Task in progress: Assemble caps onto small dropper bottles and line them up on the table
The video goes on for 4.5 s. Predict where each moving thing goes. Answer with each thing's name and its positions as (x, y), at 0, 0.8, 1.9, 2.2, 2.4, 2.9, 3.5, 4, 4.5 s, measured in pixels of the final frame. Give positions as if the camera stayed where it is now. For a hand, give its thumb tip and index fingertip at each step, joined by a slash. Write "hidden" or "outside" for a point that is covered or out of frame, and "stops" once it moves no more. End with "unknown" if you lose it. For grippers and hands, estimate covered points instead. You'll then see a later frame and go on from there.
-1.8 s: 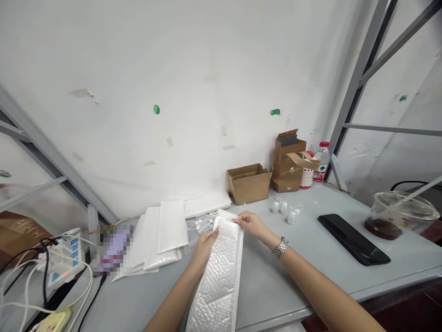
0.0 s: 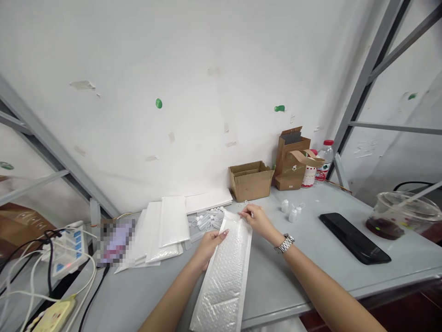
white bubble mailer: (224, 273) (223, 273) (224, 273) (227, 271) (224, 271) (235, 281) (203, 227) (175, 217) (177, 215)
small capped dropper bottle: (285, 207) hidden (240, 214) hidden hidden hidden hidden hidden hidden
left hand: (228, 230)/(231, 240) (226, 228)/(229, 239) (224, 226)/(227, 233) (229, 233)/(232, 232) (230, 236)/(233, 233) (223, 226)/(229, 232) (172, 206)/(166, 203) (164, 198)/(159, 200) (187, 216)/(169, 202)
right hand: (240, 211)/(242, 218) (284, 195)/(284, 203) (236, 212)/(236, 213) (236, 214)/(235, 223) (237, 212)/(232, 222) (232, 224)/(228, 233) (217, 231)/(221, 240) (172, 243)/(170, 243) (172, 256)/(164, 254)

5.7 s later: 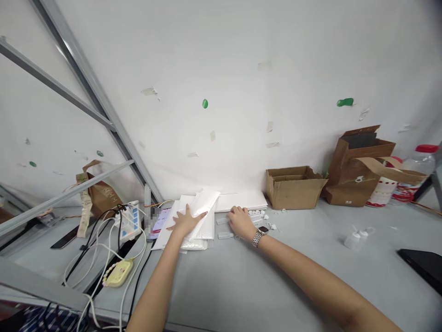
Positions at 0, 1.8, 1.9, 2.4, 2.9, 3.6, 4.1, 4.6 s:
right hand: (230, 220)/(227, 217) (220, 231)/(219, 231) (222, 227)/(218, 228) (216, 217)/(216, 220) (226, 213)/(222, 213) (296, 214)/(287, 209) (284, 214)/(277, 211) (279, 219)/(275, 220)

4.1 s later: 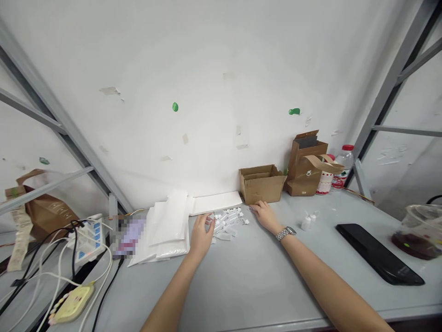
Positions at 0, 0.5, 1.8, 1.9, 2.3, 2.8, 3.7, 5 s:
small translucent dropper bottle: hidden hidden hidden hidden (206, 234) (219, 232) (226, 231) (229, 229)
left hand: (213, 219)/(213, 214) (210, 219)/(211, 214) (215, 237)/(212, 232) (213, 244)/(211, 234) (212, 237)/(211, 235) (228, 232)/(227, 228) (224, 221)/(224, 225) (220, 221)/(225, 220)
right hand: (256, 209)/(250, 207) (251, 214)/(248, 215) (249, 215)/(248, 216) (247, 217)/(246, 217) (244, 217)/(243, 219) (232, 226)/(232, 222) (226, 235)/(226, 234) (230, 232)/(229, 227)

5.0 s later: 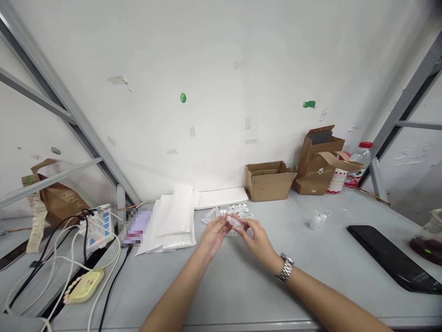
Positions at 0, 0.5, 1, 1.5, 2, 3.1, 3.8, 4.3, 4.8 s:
left hand: (227, 216)/(231, 215) (231, 219)/(235, 216) (231, 218)/(238, 218) (232, 219)/(237, 217) (233, 221)/(238, 218) (234, 219)/(241, 218) (229, 217)/(236, 216) (235, 221)/(239, 220) (233, 219)/(239, 218)
right hand: (237, 228)/(236, 223) (237, 230)/(238, 229) (237, 226)/(235, 236) (236, 227)/(236, 232) (235, 232)/(236, 232) (239, 228)/(237, 237) (237, 228)/(233, 233) (238, 229)/(236, 238) (239, 227)/(235, 239)

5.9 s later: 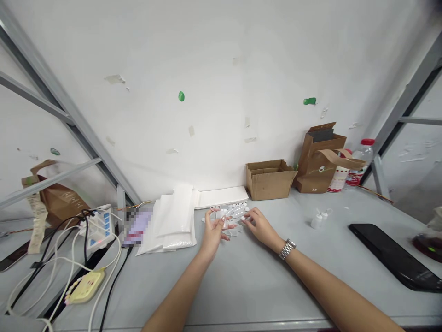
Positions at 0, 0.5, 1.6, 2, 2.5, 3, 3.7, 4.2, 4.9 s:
small translucent dropper bottle: (225, 225) (229, 225) (232, 230) (232, 229) (234, 232) stops
left hand: (226, 216)/(219, 212) (234, 227)/(229, 226) (232, 232)/(232, 229) (231, 233)/(230, 211) (231, 235)/(234, 212) (234, 234)/(235, 212) stops
right hand: (243, 219)/(243, 219) (242, 223)/(242, 222) (245, 230)/(239, 228) (244, 229)/(240, 227) (246, 229)/(244, 234) (245, 225)/(248, 236) (244, 226)/(241, 227) (244, 229)/(241, 227) (243, 226)/(245, 232)

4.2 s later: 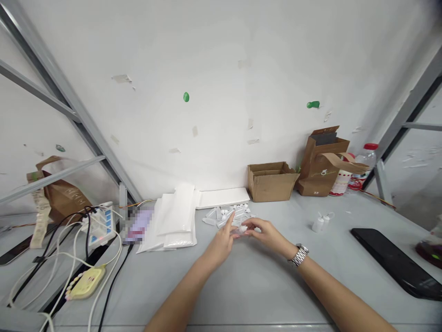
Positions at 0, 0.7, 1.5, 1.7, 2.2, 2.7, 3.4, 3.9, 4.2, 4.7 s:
small translucent dropper bottle: (237, 232) (236, 234) (236, 229) (238, 231) (239, 230) (239, 230) (241, 227) (258, 213) (282, 208) (281, 209)
small white dropper cap: (244, 229) (243, 230) (243, 224) (244, 225) (244, 225) (244, 225) (248, 224) (263, 212) (271, 208) (282, 202)
left hand: (234, 235)/(235, 212) (236, 236)/(234, 212) (239, 230)/(232, 212) (241, 232)/(235, 213) (242, 232)/(231, 212) (241, 233)/(230, 212) (239, 234)/(231, 212) (240, 232)/(233, 211) (225, 220)/(221, 208) (222, 219)/(218, 208)
right hand: (245, 230)/(242, 228) (245, 227)/(246, 233) (248, 221)/(247, 223) (254, 215)/(252, 218) (254, 214)/(250, 220) (251, 216)/(248, 224) (249, 218)/(247, 228) (263, 206)/(261, 213) (285, 198)/(283, 204) (284, 196)/(284, 202)

